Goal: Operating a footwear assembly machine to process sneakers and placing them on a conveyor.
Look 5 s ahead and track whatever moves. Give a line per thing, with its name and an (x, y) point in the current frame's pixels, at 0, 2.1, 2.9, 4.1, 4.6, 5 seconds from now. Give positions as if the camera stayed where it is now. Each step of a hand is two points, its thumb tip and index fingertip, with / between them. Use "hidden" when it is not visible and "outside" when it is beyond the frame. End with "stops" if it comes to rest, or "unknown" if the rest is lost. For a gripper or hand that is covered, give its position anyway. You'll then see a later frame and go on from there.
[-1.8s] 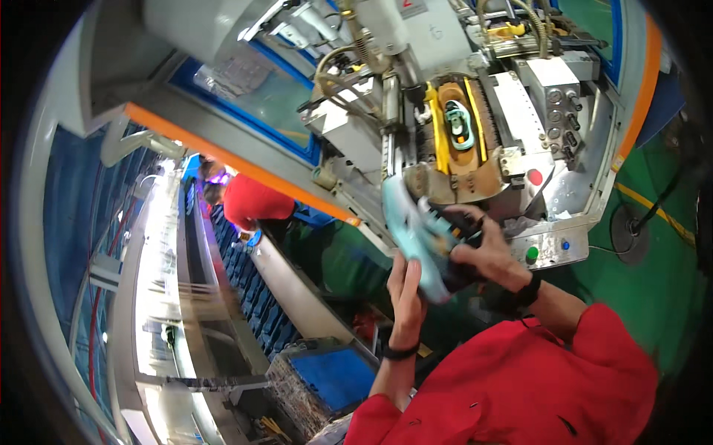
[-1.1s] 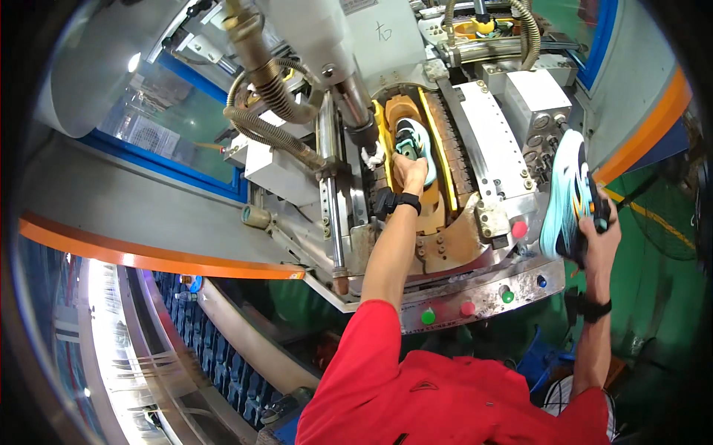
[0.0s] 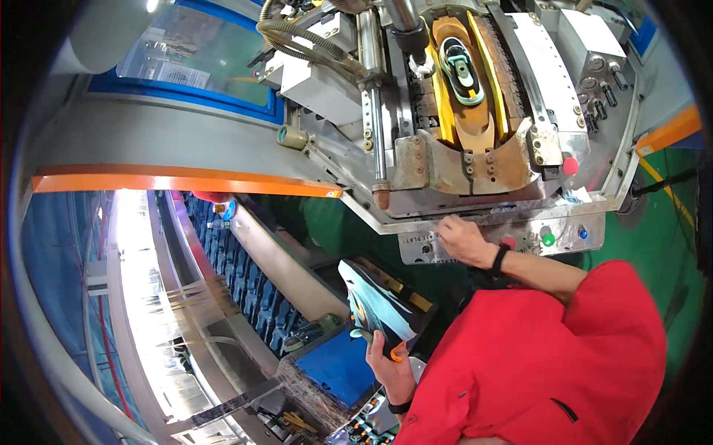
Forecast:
black and turquoise sneaker: (377, 308) (397, 434) outside hidden hidden hidden
black and turquoise sneaker: hidden outside outside (303, 382) (574, 185) (627, 166)
black and turquoise sneaker: hidden hidden hidden (465, 80) (465, 80) (460, 64)
left hand: (386, 338)/(377, 327) (409, 417)/(414, 416) (379, 439)/(381, 444) (317, 409)/(295, 384) (480, 138)/(456, 126) (477, 84)/(452, 77)
right hand: (445, 237)/(442, 230) (210, 245)/(195, 241) outside (318, 421)/(285, 384) (585, 213)/(596, 168) (636, 190)/(649, 167)

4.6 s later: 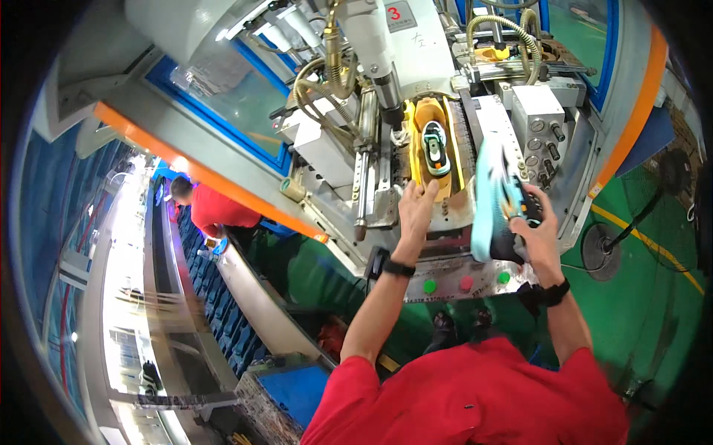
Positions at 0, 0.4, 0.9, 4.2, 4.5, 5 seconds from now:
black and turquoise sneaker: (501, 202) (555, 188) (443, 139) hidden hidden hidden
black and turquoise sneaker: (435, 148) (434, 139) (397, 221) outside outside hidden
left hand: (435, 183)/(421, 180) (446, 155)/(428, 150) (391, 250)/(392, 240) outside outside outside/(277, 425)
right hand: (512, 220)/(522, 190) (567, 205)/(581, 186) (436, 125)/(448, 122) outside outside (172, 434)/(167, 425)

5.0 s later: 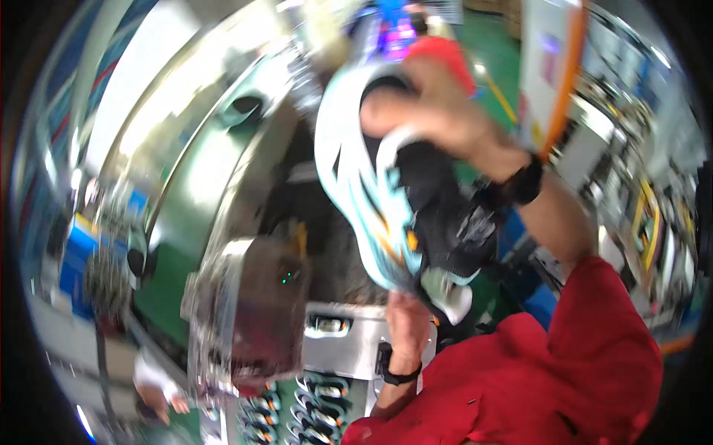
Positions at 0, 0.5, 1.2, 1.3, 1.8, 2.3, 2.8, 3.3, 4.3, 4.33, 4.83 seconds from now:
black and turquoise sneaker: hidden (671, 221) (643, 214) (643, 218) (628, 200) (566, 276) (472, 363) (319, 383) (227, 334) (226, 318) hidden
black and turquoise sneaker: (396, 189) (633, 230) (673, 283) (676, 263) (631, 224) (642, 216) (642, 216) hidden hidden hidden hidden
black and turquoise sneaker: hidden hidden hidden hidden hidden hidden hidden (178, 187) (155, 239) (147, 227) (154, 222)
left hand: (398, 303)/(409, 272) (614, 243)/(603, 223) (633, 231)/(628, 218) (637, 229)/(633, 224) (590, 235)/(580, 227) (531, 309)/(524, 304) (459, 365)/(455, 365) (333, 377)/(334, 378) (247, 300)/(237, 312) (251, 296)/(238, 310) (351, 346)/(340, 341)
right hand: (366, 117)/(348, 101) (629, 247)/(627, 229) (673, 293)/(679, 292) (677, 275)/(681, 275) (635, 215)/(642, 219) (576, 268)/(576, 263) (559, 237)/(558, 231) (228, 178)/(202, 182) (145, 244)/(143, 225) (146, 248)/(143, 230) (144, 190)/(146, 181)

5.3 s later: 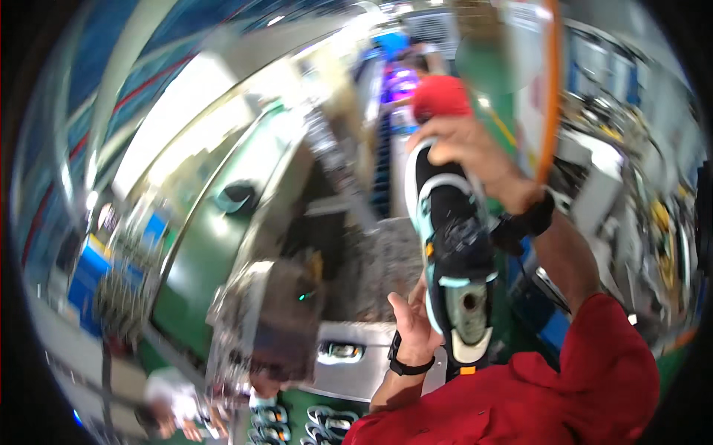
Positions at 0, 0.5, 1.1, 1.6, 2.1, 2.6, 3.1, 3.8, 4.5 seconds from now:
black and turquoise sneaker: hidden (672, 230) (641, 223) (640, 218) (558, 266) (522, 349) (366, 404) (248, 362) hidden
black and turquoise sneaker: (455, 254) (646, 256) (680, 306) (645, 232) (637, 227) (637, 227) hidden hidden hidden
black and turquoise sneaker: hidden hidden hidden hidden hidden hidden (184, 302) (191, 282) (174, 311)
left hand: (388, 296)/(448, 253) (641, 271)/(629, 245) (635, 234)/(628, 220) (612, 244)/(609, 240) (527, 311)/(522, 305) (501, 366)/(497, 364) (374, 399)/(372, 397) (257, 351)/(256, 359) (366, 372)/(369, 366)
right hand: (432, 155)/(409, 151) (645, 272)/(650, 254) (682, 312)/(688, 309) (648, 222)/(654, 224) (624, 236)/(626, 230) (567, 286)/(567, 283) (391, 186)/(380, 174) (213, 245)/(199, 223) (204, 275)/(181, 265)

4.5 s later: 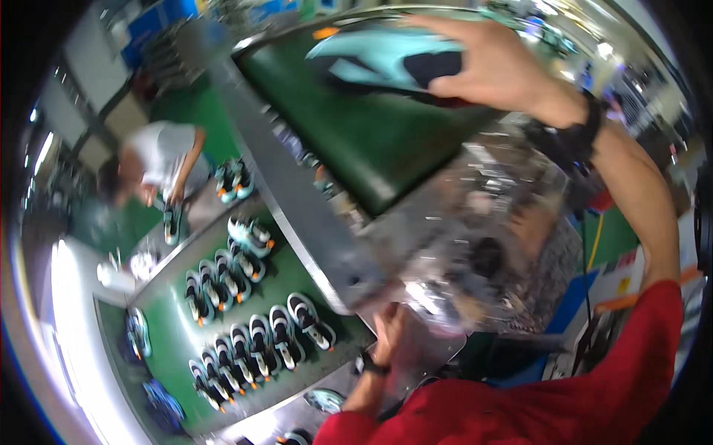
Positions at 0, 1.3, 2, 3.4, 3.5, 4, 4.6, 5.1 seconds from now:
black and turquoise sneaker: hidden (613, 418) (611, 412) (419, 381) (376, 363) (320, 312) (314, 322) (312, 324)
black and turquoise sneaker: (390, 63) hidden (610, 439) (625, 411) (625, 411) hidden hidden hidden
black and turquoise sneaker: hidden hidden hidden outside outside outside outside (397, 41)
left hand: (400, 308)/(402, 302) (601, 421)/(597, 410) (601, 409)/(599, 407) (412, 380)/(405, 379) (374, 361)/(359, 359) (340, 323)/(317, 326) (341, 331)/(319, 335) (337, 334)/(314, 336)
right hand: (443, 75)/(419, 29) outside (603, 444)/outside (589, 345)/(591, 341) (617, 303)/(620, 300) (512, 30)/(511, 11) (415, 4)/outside (427, 39)/(422, 12)

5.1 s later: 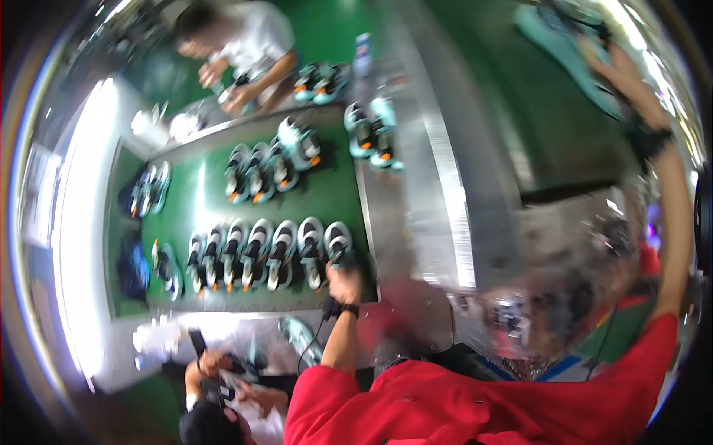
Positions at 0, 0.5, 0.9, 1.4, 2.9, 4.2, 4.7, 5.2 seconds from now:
black and turquoise sneaker: (299, 142) (299, 142) (299, 142) (299, 142) (299, 142) (299, 142) (288, 129) (329, 138)
black and turquoise sneaker: hidden hidden outside outside (510, 431) (332, 185) (344, 132) (344, 132)
black and turquoise sneaker: (570, 50) (679, 333) outside outside outside hidden hidden hidden
black and turquoise sneaker: hidden (663, 137) (663, 137) (663, 137) (663, 137) (663, 137) (650, 107) (634, 78)
left hand: (353, 269)/(331, 260) (487, 342)/(499, 335) outside outside (470, 429)/(486, 423) (348, 184)/(338, 186) (320, 140)/(297, 126) (344, 154)/(322, 144)

